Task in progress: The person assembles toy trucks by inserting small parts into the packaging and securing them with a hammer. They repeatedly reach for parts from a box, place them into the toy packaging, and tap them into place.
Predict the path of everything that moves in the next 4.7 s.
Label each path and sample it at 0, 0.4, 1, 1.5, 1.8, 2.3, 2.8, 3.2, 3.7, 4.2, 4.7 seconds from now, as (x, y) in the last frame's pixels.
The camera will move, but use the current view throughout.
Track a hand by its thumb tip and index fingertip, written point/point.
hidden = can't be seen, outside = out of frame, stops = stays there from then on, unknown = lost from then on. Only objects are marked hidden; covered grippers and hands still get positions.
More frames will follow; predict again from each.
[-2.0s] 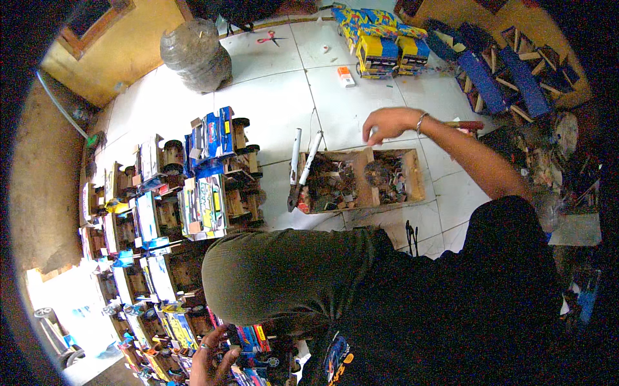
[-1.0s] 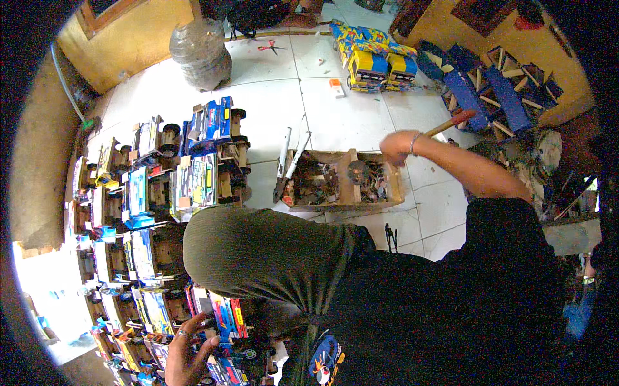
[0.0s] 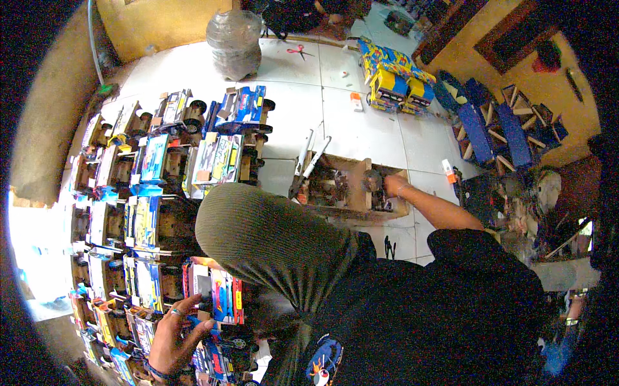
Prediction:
hammer with red-tipped wooden handle: hidden hidden (426, 193) (419, 198) (418, 204) (438, 170) (185, 230) (144, 135) (178, 98) (171, 117) (87, 128)
small toy truck part: hidden hidden hidden hidden hidden (400, 168) (175, 287) (108, 293) (69, 245) hidden hidden
right hand: (388, 196)/(389, 190) (384, 202)/(387, 200) (393, 197)/(395, 193) (390, 209)/(389, 202) (389, 211)/(387, 202) (403, 173)/(399, 165) (194, 284)/(169, 262) unknown

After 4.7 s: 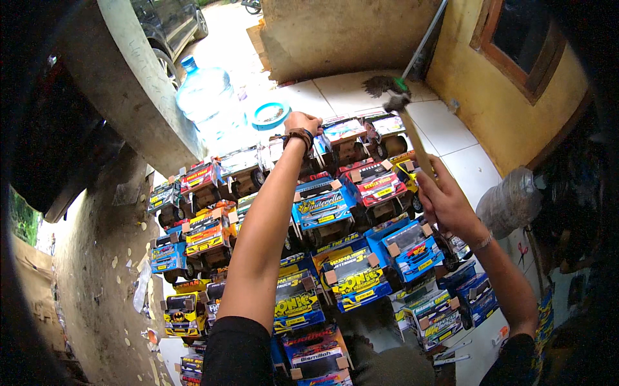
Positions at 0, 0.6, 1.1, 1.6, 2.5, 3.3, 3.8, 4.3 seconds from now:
hammer with red-tipped wooden handle: (418, 150) (370, 131) (366, 123) (359, 133) (362, 121) (511, 381) outside hidden
left hand: (320, 120)/(317, 123) (321, 121)/(318, 122) (320, 120)/(318, 122) (321, 119)/(318, 122) (317, 122)/(312, 125) (254, 243)/(271, 220) (212, 317)/(237, 293) (214, 313)/(233, 291)
right hand: (421, 177)/(412, 163) (374, 139)/(372, 119) (371, 133)/(367, 116) (368, 145)/(362, 124) (372, 133)/(365, 114) (515, 358)/(519, 351) outside outside

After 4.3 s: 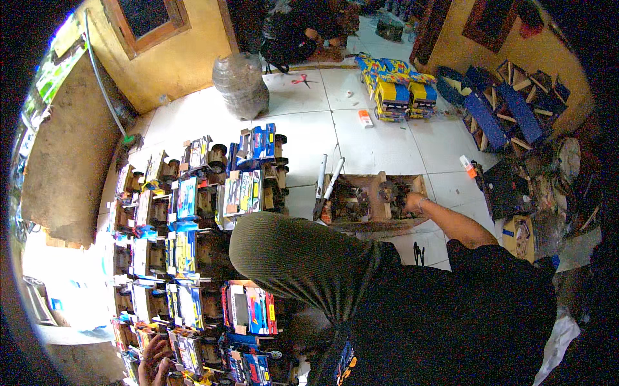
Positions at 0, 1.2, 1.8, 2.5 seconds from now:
hammer with red-tipped wooden handle: hidden (430, 204) (410, 171) (166, 291)
small toy truck part: hidden (405, 202) (375, 145) (155, 307)
left hand: (167, 360)/(162, 341) (167, 352)/(162, 333) (176, 341)/(167, 321) (165, 323)/(150, 297)
right hand: (404, 215)/(407, 214) (406, 202)/(404, 204) (377, 152)/(372, 146) (176, 302)/(158, 295)

